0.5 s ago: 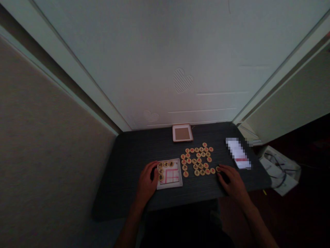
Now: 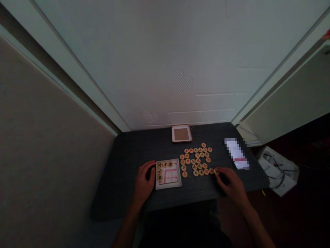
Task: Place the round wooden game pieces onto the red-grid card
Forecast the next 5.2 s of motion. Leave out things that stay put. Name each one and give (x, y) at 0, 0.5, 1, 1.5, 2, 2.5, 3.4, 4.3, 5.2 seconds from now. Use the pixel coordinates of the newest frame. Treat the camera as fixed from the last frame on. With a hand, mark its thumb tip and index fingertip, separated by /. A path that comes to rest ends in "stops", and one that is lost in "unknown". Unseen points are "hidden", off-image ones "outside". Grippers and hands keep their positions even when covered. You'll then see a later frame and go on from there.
round wooden game piece with black character: (216, 171) (191, 173) (180, 176) (181, 179) (182, 177) (182, 177) (182, 176) (178, 176) (182, 176)
left hand: (154, 169)/(156, 164) (176, 177)/(178, 172) (184, 178)/(182, 175) (180, 174)/(185, 174) (181, 177)/(184, 173) (180, 178)/(182, 175) (183, 181)/(183, 174) (181, 177)/(179, 175) (180, 179)/(180, 173)
right hand: (218, 177)/(217, 172) (193, 179)/(191, 171) (184, 184)/(180, 176) (183, 183)/(180, 175) (185, 182)/(181, 174) (183, 181)/(180, 174) (185, 175)/(182, 173) (183, 184)/(179, 176) (183, 182)/(181, 170)

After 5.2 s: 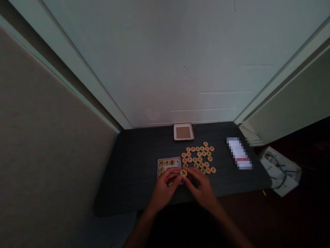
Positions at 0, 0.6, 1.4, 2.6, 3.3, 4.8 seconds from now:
round wooden game piece with black character: (184, 174) (184, 173) (186, 175) (179, 176) (161, 170) (161, 182)
left hand: (182, 176)/(182, 171) (183, 178)/(182, 171) (184, 181)/(185, 174) (179, 181)/(180, 173) (161, 174)/(161, 167) (161, 188)/(160, 179)
right hand: (185, 180)/(183, 169) (187, 178)/(183, 169) (184, 176)/(183, 174) (183, 176)/(180, 174) (184, 174)/(181, 174) (164, 180)/(164, 181)

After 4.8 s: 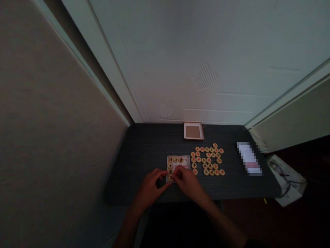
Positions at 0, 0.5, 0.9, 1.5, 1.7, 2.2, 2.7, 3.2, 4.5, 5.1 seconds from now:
left hand: (170, 184)/(169, 175) (169, 183)/(169, 176) (169, 183)/(169, 176) (169, 183)/(169, 175) (169, 183)/(169, 176) (169, 184)/(169, 176) (169, 184)/(169, 176) (170, 174)/(167, 161) stops
right hand: (173, 177)/(173, 177) (172, 178)/(171, 179) (173, 178)/(171, 179) (175, 173)/(173, 174) (174, 174)/(172, 174) (175, 173)/(172, 171) (176, 173)/(172, 172) (196, 168)/(193, 168) (204, 158)/(202, 160) (204, 158)/(202, 158)

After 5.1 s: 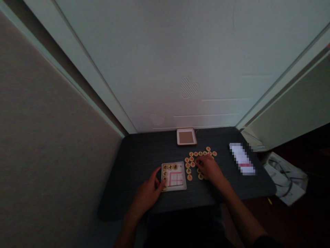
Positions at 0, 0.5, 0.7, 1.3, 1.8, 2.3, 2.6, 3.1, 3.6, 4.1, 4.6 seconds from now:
round wooden game piece with black character: (197, 163) (198, 161) (195, 162) (182, 177) (183, 177) (183, 176) (181, 174) (182, 174) (182, 177) stops
left hand: (164, 181)/(161, 169) (164, 179)/(162, 171) (170, 178)/(170, 176) (184, 176)/(187, 174) (181, 174)/(186, 174) (181, 176)/(182, 172) (179, 174)/(179, 171) (182, 179)/(182, 171) (181, 181)/(181, 174) (182, 182)/(184, 176) (183, 182)/(185, 175)
right hand: (198, 163)/(196, 163) (199, 162)/(196, 160) (196, 166)/(194, 160) (184, 183)/(180, 176) (183, 183)/(179, 174) (184, 181)/(181, 173) (185, 181)/(182, 172) (186, 179)/(183, 172) (186, 178)/(182, 175) (186, 176)/(185, 178) (187, 175)/(185, 181)

